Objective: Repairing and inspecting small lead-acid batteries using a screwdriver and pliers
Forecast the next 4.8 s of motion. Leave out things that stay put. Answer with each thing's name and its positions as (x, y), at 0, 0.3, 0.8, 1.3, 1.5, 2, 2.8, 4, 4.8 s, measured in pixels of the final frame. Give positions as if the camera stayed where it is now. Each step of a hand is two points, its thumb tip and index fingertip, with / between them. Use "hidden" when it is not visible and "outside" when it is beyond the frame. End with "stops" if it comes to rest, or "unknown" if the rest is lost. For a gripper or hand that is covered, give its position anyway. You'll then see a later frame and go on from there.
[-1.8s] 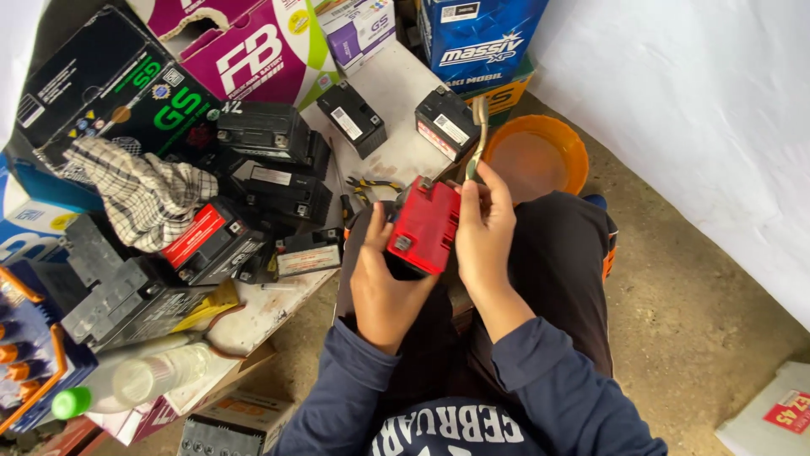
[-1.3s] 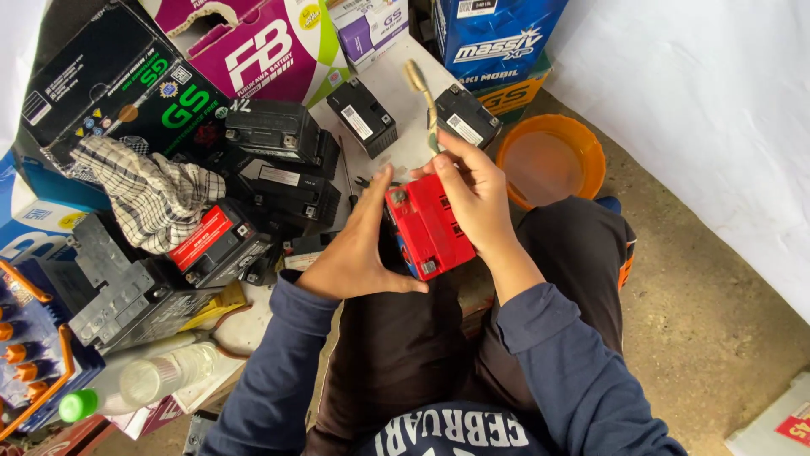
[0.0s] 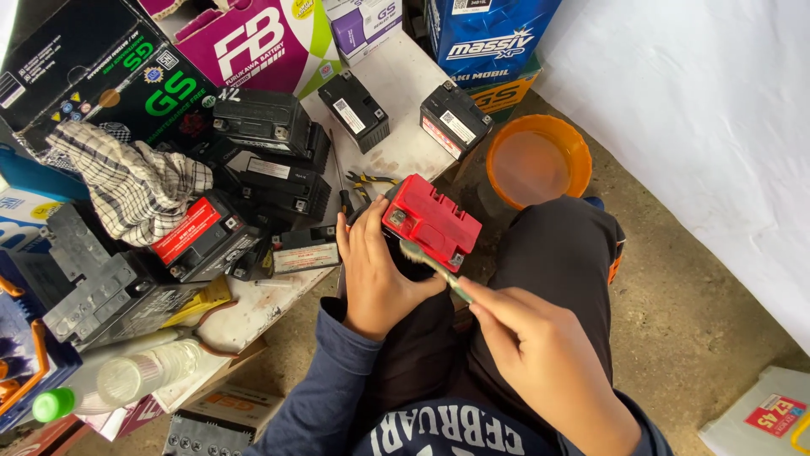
red-topped small battery: (430, 225) (431, 224) (428, 225) (433, 228) (431, 226) (439, 232) (419, 218) (415, 216) (429, 221)
worn toothbrush: (440, 271) (428, 238) (453, 235) (430, 221) (430, 237) (433, 235) (454, 252) (467, 265) (430, 242)
left hand: (447, 266)/(382, 203) (448, 266)/(385, 203) (446, 270)/(383, 200) (447, 273)/(390, 204) (444, 271)/(386, 203) (448, 276)/(401, 206) (443, 264)/(378, 200) stops
right hand: (477, 314)/(457, 279) (460, 286)/(447, 253) (487, 282)/(475, 252) (463, 263)/(447, 231) (465, 284)/(448, 252) (471, 284)/(454, 251) (486, 293)/(474, 263) (493, 304)/(487, 278) (458, 305)/(447, 261)

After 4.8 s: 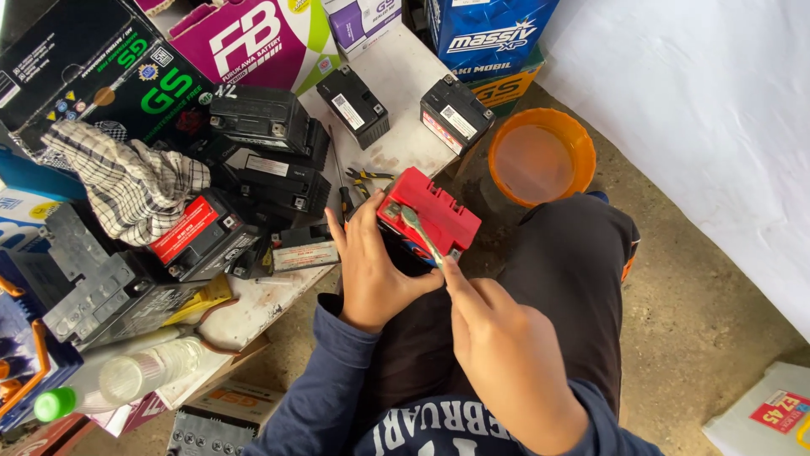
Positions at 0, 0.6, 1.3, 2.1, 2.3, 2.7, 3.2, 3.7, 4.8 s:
red-topped small battery: (428, 219) (434, 225) (434, 224) (439, 228) (439, 228) (438, 228) (433, 225) (408, 220) (403, 213)
worn toothbrush: (428, 241) (446, 243) (447, 241) (447, 237) (449, 240) (434, 221) (465, 214) (483, 183) (407, 179)
left hand: (445, 265)/(379, 198) (447, 271)/(389, 203) (446, 270)/(387, 202) (448, 273)/(395, 206) (448, 272)/(397, 204) (445, 272)/(396, 206) (445, 269)/(386, 200) (431, 267)/(362, 195) (427, 258)/(365, 187)
right hand: (456, 305)/(445, 260) (496, 291)/(469, 255) (496, 288)/(475, 257) (519, 286)/(480, 248) (517, 292)/(482, 253) (484, 260)/(459, 234) (505, 254)/(487, 226) (513, 224)/(499, 196) (463, 214)/(437, 186)

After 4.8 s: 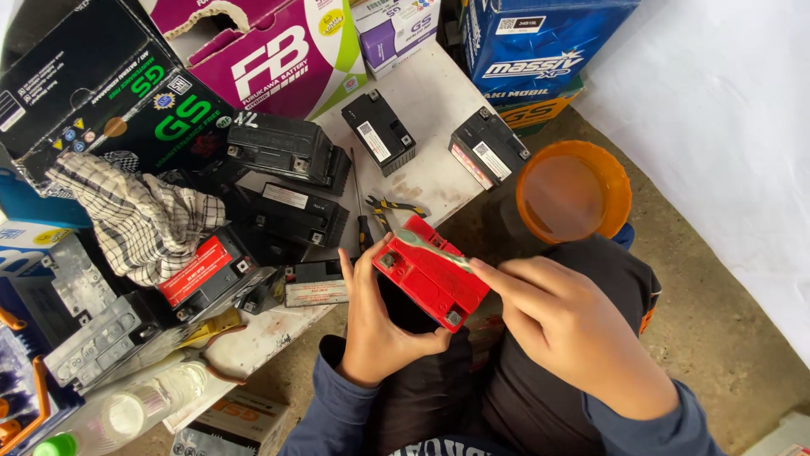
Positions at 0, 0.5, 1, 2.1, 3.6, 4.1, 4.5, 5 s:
red-topped small battery: (429, 274) (431, 274) (443, 278) (434, 283) (428, 291) (408, 323) (399, 314) (391, 304)
worn toothbrush: (440, 253) (457, 266) (426, 275) (464, 251) (417, 136) stops
screwdriver with black and orange handle: (359, 206) (359, 206) (359, 206) (359, 206) (359, 206) (359, 206) (359, 206) (350, 192)
left hand: (451, 323)/(389, 244) (450, 326)/(387, 248) (457, 326)/(393, 256) (455, 332)/(389, 254) (430, 339)/(347, 261) (412, 357)/(364, 306) (405, 354)/(352, 301) (397, 336)/(348, 291)
right hand: (499, 294)/(473, 263) (523, 345)/(486, 297) (481, 364)/(455, 315) (508, 338)/(483, 292) (527, 285)/(466, 207) (451, 195)/(424, 189) (354, 223)/(379, 225) (346, 223)/(368, 211)

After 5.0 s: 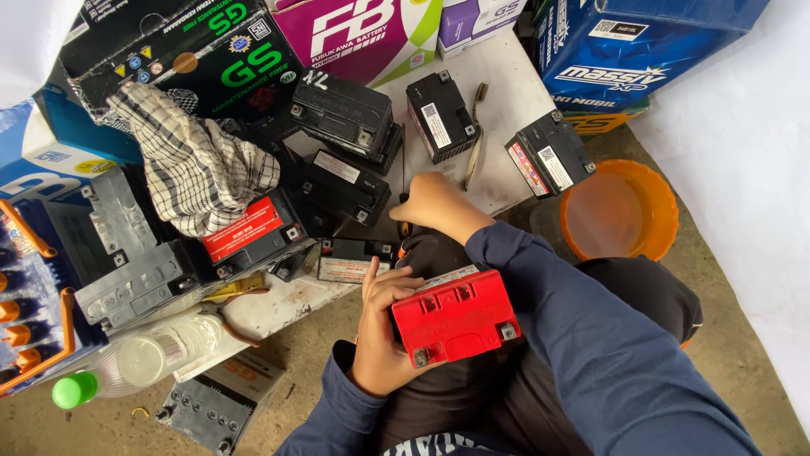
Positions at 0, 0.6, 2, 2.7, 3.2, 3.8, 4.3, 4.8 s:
red-topped small battery: (456, 318) (456, 317) (495, 324) (494, 320) (495, 320) stops
screwdriver with black and orange handle: (404, 185) (523, 202) outside outside outside outside outside outside
left hand: (456, 351)/(413, 296) (461, 344)/(396, 294) (497, 360)/(452, 305) (496, 357)/(449, 300) (497, 357)/(450, 300) (497, 356)/(452, 297) (498, 361)/(453, 300) (492, 357)/(457, 299)
right hand: (397, 216)/(423, 209) (545, 258)/(556, 235) outside outside outside outside outside outside

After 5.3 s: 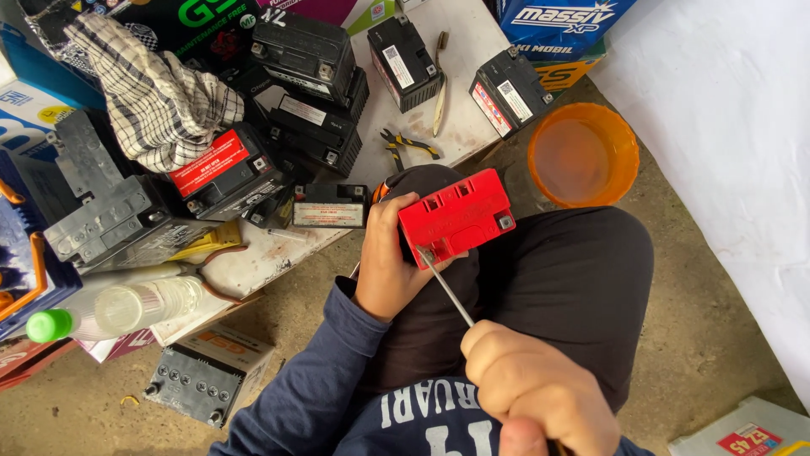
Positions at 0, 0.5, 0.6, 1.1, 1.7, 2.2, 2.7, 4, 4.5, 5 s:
red-topped small battery: (457, 219) (462, 222) (465, 223) (458, 219) (434, 219) (451, 223) (451, 225) (466, 232) (452, 222) (454, 227)
screwdriver with black and orange handle: (471, 324) (480, 337) (485, 337) (495, 299) (551, 296) (584, 292) (592, 288) (612, 286) (592, 280) (501, 204)
left hand: (460, 258)/(411, 197) (459, 256)/(419, 200) (459, 257)/(421, 201) (460, 256)/(412, 198) (432, 261)/(393, 182) (433, 256)/(431, 192) (431, 260)/(434, 194) (440, 264)/(460, 198) (441, 260)/(437, 186) (447, 266)/(407, 171)
right hand: (519, 439)/(508, 434) (499, 439)/(542, 453) (527, 448)/(548, 452) (532, 393)/(511, 347) (573, 332)/(565, 307) (610, 328)/(599, 307) (625, 326)/(606, 304) (641, 326)/(614, 290) (616, 320)/(600, 288) (515, 234)/(525, 214)

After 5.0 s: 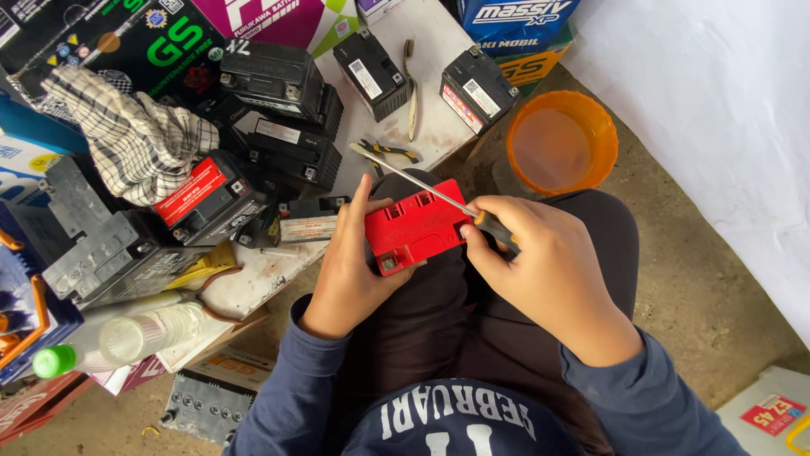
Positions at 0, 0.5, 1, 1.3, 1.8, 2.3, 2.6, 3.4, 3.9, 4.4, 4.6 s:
screwdriver with black and orange handle: (449, 200) (434, 205) (433, 197) (481, 153) (398, 143) (392, 135) stops
yellow and black pliers: (382, 152) (382, 152) (382, 152) (382, 152) (382, 152) (375, 149) (368, 118) (472, 255) (414, 283) stops
left hand: (419, 265)/(365, 178) (419, 264)/(370, 184) (419, 265)/(378, 187) (409, 264)/(368, 183) (419, 268)/(373, 205) (417, 262)/(363, 200) (415, 265)/(357, 198) (419, 259)/(365, 196) (429, 264)/(379, 200) (430, 265)/(385, 200) (433, 266)/(388, 204)
right hand: (471, 227)/(477, 207) (476, 218)/(465, 209) (469, 219)/(465, 203) (486, 176)/(474, 171) (419, 156)/(409, 140) (396, 159)/(398, 148) (380, 120)/(378, 106) (503, 284)/(503, 266) (419, 301)/(413, 263) (430, 290)/(414, 262) (428, 291)/(411, 261)

